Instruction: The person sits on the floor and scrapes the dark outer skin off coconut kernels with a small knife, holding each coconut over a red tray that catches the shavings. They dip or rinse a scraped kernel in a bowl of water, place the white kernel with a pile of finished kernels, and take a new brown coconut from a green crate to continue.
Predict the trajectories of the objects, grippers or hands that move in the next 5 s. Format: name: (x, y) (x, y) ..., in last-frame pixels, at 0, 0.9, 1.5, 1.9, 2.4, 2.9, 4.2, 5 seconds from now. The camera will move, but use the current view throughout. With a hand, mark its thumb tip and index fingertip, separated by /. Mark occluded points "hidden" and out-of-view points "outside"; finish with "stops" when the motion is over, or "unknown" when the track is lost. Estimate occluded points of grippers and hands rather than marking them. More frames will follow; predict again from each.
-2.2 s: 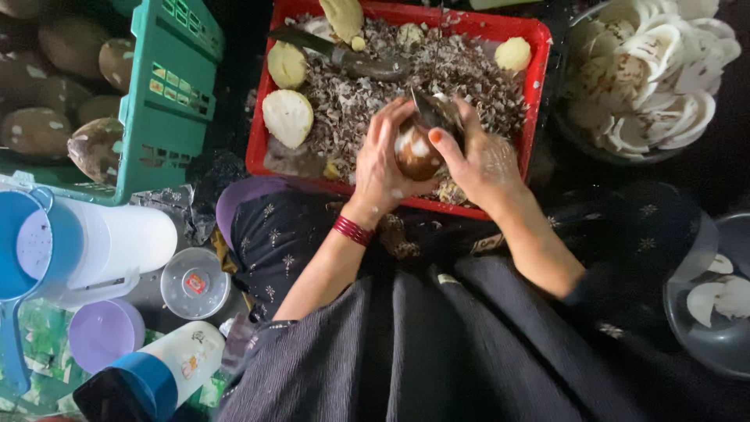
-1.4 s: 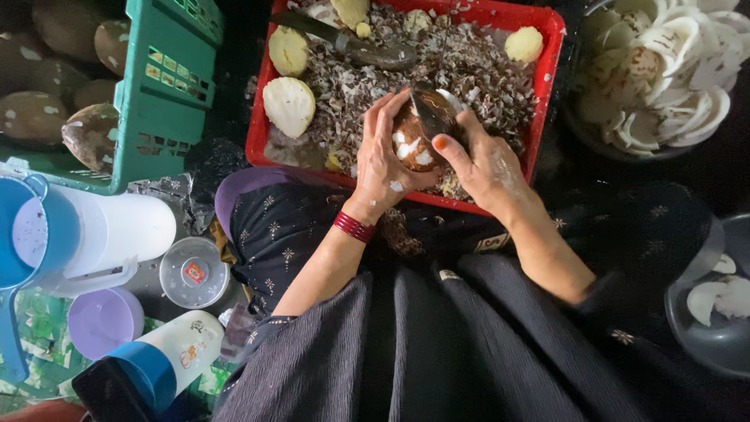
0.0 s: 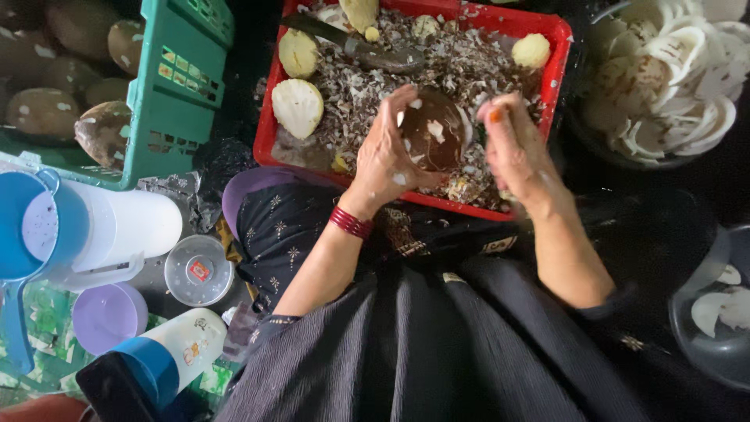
large wooden-handled knife: (497, 141) hidden hidden hidden (495, 137) (499, 138) (507, 107) (492, 77)
left hand: (449, 173)/(410, 88) (452, 167)/(418, 84) (449, 168)/(411, 80) (450, 146)/(420, 90) (452, 161)/(403, 82) (454, 173)/(427, 78) (456, 170)/(387, 101) (453, 177)/(397, 88)
right hand: (488, 112)/(488, 117) (443, 125)/(465, 109) (438, 141)/(472, 98) (443, 97)/(478, 93) (510, 78)/(471, 89) (504, 99)/(480, 102) (496, 101)/(494, 98) (482, 144)/(488, 113)

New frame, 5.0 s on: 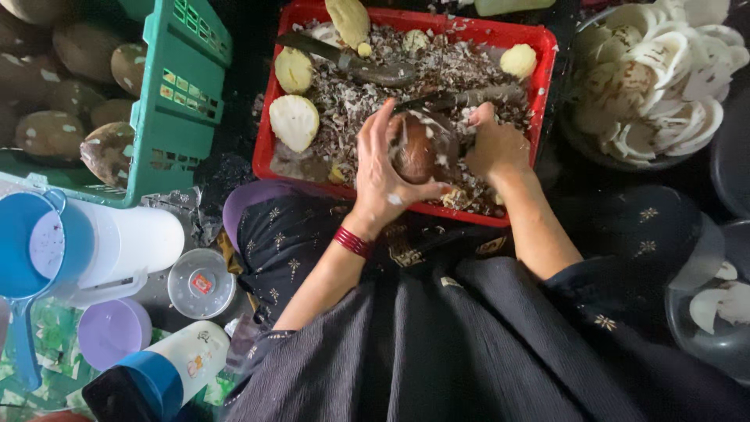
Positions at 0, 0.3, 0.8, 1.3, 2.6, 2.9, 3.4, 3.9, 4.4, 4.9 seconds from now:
brown coconut kernel: (421, 145) (411, 131) (427, 142) (430, 145) (435, 142) (430, 139) (429, 135) (437, 140) (438, 137) (428, 140)
small black-handled scraping knife: (462, 131) (462, 131) (449, 103) (457, 77) (460, 83) (484, 93) (458, 78) (498, 74) (497, 101) (432, 106)
left hand: (447, 188)/(389, 104) (436, 172)/(383, 91) (445, 187)/(414, 103) (447, 181)/(415, 112) (448, 173)/(416, 104) (437, 178)/(419, 96) (438, 169)/(418, 97) (444, 174)/(422, 101) (443, 178)/(428, 98) (446, 154)/(423, 91)
right hand: (476, 154)/(481, 124) (476, 142)/(479, 107) (468, 117)/(457, 108) (447, 121)/(434, 119) (451, 122)/(438, 115) (476, 110)/(457, 106) (445, 144)/(447, 117) (447, 121)/(441, 104) (470, 111)/(456, 105) (430, 151)/(429, 130)

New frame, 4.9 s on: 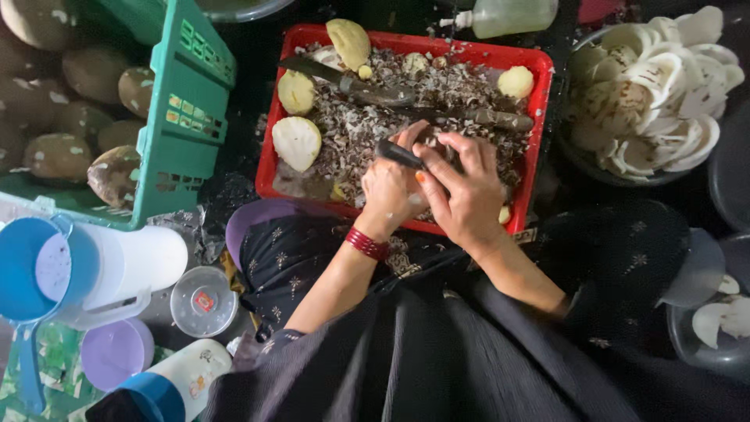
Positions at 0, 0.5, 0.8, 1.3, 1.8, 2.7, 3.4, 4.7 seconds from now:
small black-handled scraping knife: (408, 157) (457, 130) (410, 166) (455, 112) (439, 135) (458, 120) (454, 118) (449, 111)
left hand: (446, 176)/(421, 114) (453, 192)/(421, 118) (447, 179)/(424, 126) (436, 199)/(426, 136) (444, 188)/(421, 123) (430, 203)/(396, 123) (439, 194)/(404, 120) (443, 191)/(407, 123)
right hand: (429, 174)/(428, 152) (464, 141)/(452, 133) (431, 171)/(431, 155) (461, 133)/(446, 124) (448, 147)/(442, 138) (460, 137)/(450, 124) (464, 131)/(448, 126) (442, 129)/(430, 124)

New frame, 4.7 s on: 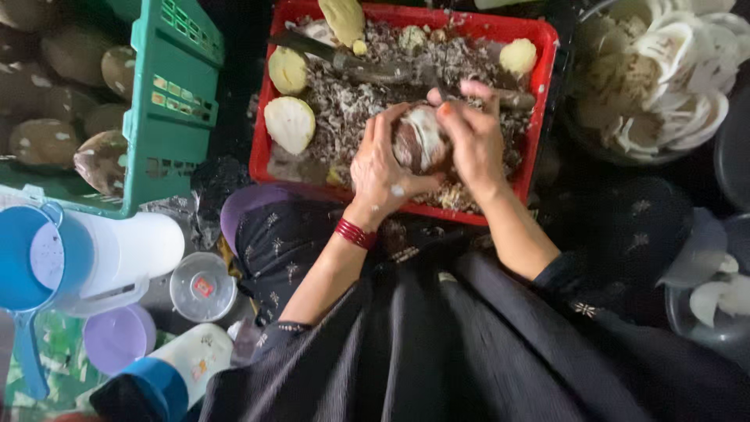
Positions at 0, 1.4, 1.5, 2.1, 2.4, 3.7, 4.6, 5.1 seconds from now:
brown coconut kernel: (420, 140) (426, 146) (423, 145) (425, 149) (427, 146) (418, 155) (433, 147) (419, 149)
small black-handled scraping knife: (444, 96) (441, 99) (405, 143) (445, 102) (440, 97) (450, 121) (452, 106) (430, 117)
left hand: (438, 179)/(401, 109) (446, 182)/(412, 106) (443, 167)/(416, 103) (443, 175)/(412, 118) (444, 177)/(412, 117) (434, 200)/(390, 117) (436, 182)/(416, 110) (436, 167)/(428, 110)
right hand: (437, 115)/(425, 109) (450, 129)/(442, 119) (427, 151)/(429, 131) (433, 128)/(433, 119) (434, 118)/(422, 105) (447, 132)/(445, 109) (448, 116)/(439, 107) (432, 131)/(431, 110)

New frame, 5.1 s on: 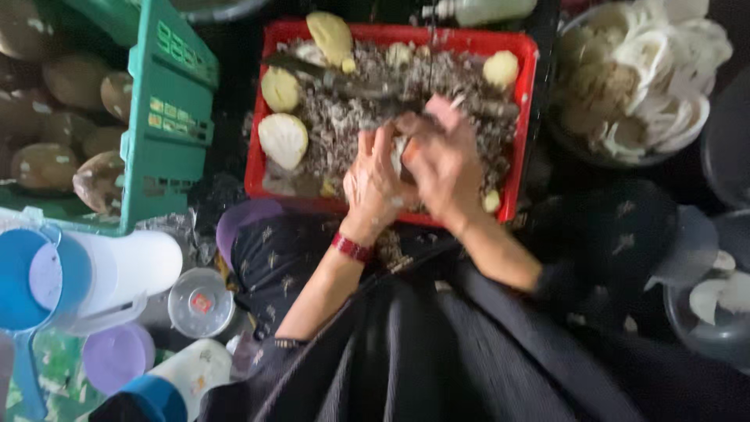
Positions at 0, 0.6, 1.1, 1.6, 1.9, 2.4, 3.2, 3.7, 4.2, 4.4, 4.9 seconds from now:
brown coconut kernel: (407, 158) (425, 158) (411, 157) (429, 155) (418, 152) (426, 151) (421, 150) stops
small black-handled scraping knife: (415, 127) (446, 110) (420, 121) (448, 110) (388, 151) (448, 103) (438, 112) (431, 129) (434, 113) (449, 111) (439, 132)
left hand: (424, 175)/(412, 120) (440, 193)/(406, 119) (428, 168)/(411, 112) (434, 192)/(421, 119) (429, 169)/(405, 103) (430, 191)/(418, 111) (432, 184)/(408, 113) (428, 174)/(410, 116) (433, 190)/(407, 118) (430, 186)/(404, 114) (435, 172)/(414, 113)
right hand: (417, 140)/(416, 120) (446, 121)/(430, 115) (422, 134)/(420, 118) (453, 118)/(445, 103) (414, 156)/(410, 137) (452, 115)/(438, 113) (440, 122)/(429, 120) (429, 138)/(428, 128) (441, 126)/(436, 112) (451, 127)/(437, 121) (436, 157)/(442, 135)

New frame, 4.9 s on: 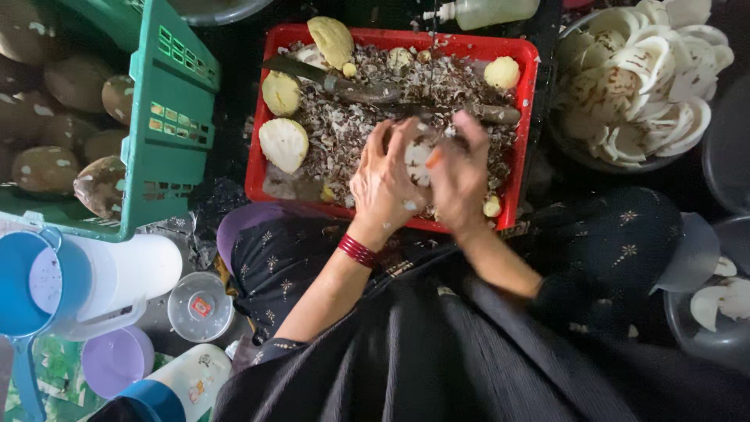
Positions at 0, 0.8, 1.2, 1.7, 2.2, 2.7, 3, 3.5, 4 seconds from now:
small black-handled scraping knife: (439, 137) (431, 107) (436, 111) (426, 105) (436, 107) (430, 126) (393, 153) (423, 115) (445, 122)
left hand: (436, 177)/(415, 117) (437, 198)/(409, 128) (440, 200)/(415, 135) (428, 190)/(407, 127) (429, 188)/(416, 129) (425, 172)/(415, 114) (426, 175)/(413, 115) (426, 196)/(407, 133) (436, 198)/(416, 123)
right hand: (436, 162)/(442, 140) (424, 118)/(415, 112) (448, 114)/(430, 115) (419, 115)/(415, 128) (444, 128)/(429, 120) (434, 134)/(427, 124) (416, 152)/(414, 137) (430, 127)/(416, 135) (452, 114)/(427, 114)

